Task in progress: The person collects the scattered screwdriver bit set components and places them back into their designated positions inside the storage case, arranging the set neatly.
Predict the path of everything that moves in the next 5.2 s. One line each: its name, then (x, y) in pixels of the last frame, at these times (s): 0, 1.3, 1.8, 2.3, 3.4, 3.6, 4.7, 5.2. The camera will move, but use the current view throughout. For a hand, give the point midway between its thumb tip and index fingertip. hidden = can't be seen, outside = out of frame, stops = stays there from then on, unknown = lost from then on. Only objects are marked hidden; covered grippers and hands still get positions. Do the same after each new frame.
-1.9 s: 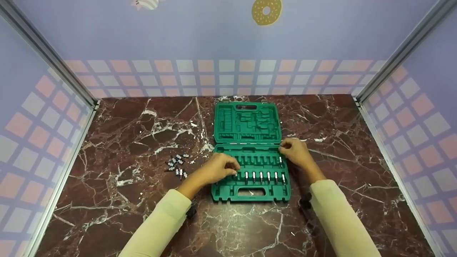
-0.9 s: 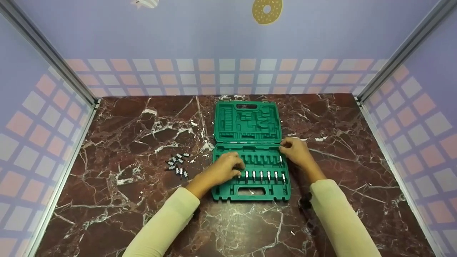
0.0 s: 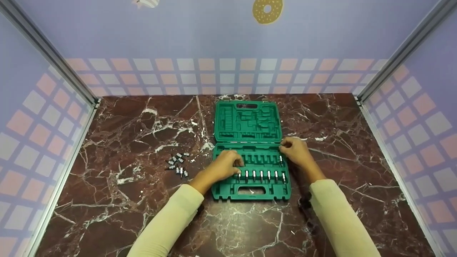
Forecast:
left hand: (240, 167) (227, 160) (204, 156) (182, 156) (170, 165) (170, 165) (170, 163) (174, 161)

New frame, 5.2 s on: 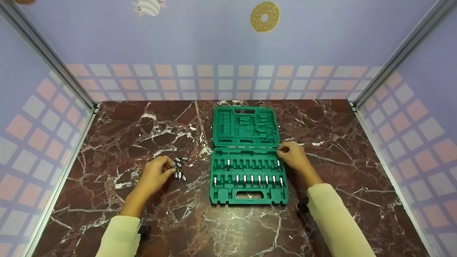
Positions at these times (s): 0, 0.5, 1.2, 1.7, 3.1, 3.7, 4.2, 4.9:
silver bit socket: (174, 167) (181, 166) (199, 164) (212, 166) (230, 174) (230, 179) stops
left hand: (172, 166) (181, 163) (199, 162) (212, 165) (228, 172) stops

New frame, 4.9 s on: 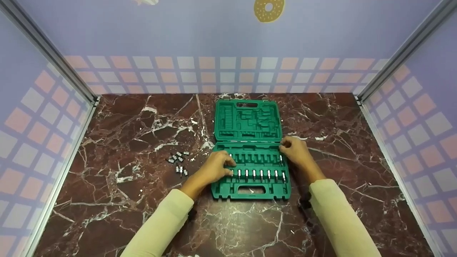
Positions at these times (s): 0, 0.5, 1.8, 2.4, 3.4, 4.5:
left hand: (233, 167) (232, 167) (232, 164) (221, 157) (188, 155) (170, 159)

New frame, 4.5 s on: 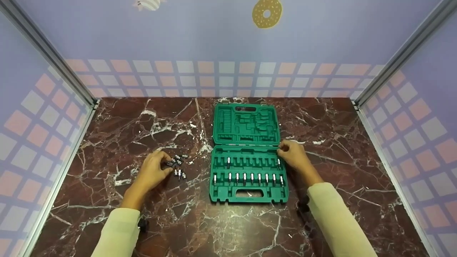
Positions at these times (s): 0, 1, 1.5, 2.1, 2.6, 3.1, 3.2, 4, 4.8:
silver bit socket: (169, 164) (168, 164) (170, 165) (174, 160) (185, 156) (198, 157) (201, 157) (217, 167) (223, 176)
left hand: (169, 162) (169, 163) (168, 163) (173, 157) (184, 154) (197, 155) (199, 156) (216, 166) (222, 173)

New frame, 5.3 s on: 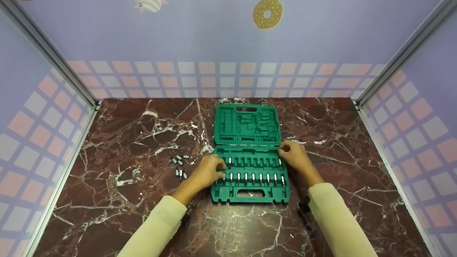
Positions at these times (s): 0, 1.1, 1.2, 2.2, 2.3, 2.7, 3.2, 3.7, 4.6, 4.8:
left hand: (224, 170) (224, 170) (224, 169) (196, 156) (193, 155) (180, 155) (175, 157) stops

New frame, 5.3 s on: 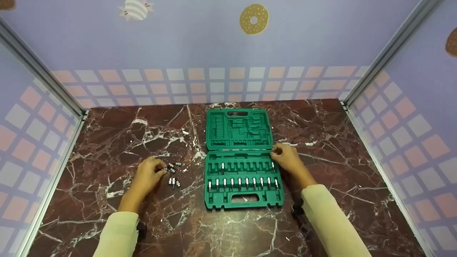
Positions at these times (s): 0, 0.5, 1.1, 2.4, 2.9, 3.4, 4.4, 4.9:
silver bit socket: (165, 168) (167, 168) (174, 164) (214, 153) (233, 155) (252, 156) (267, 161) (267, 165)
left hand: (164, 167) (165, 166) (173, 162) (213, 151) (232, 153) (252, 155) (267, 158) (267, 160)

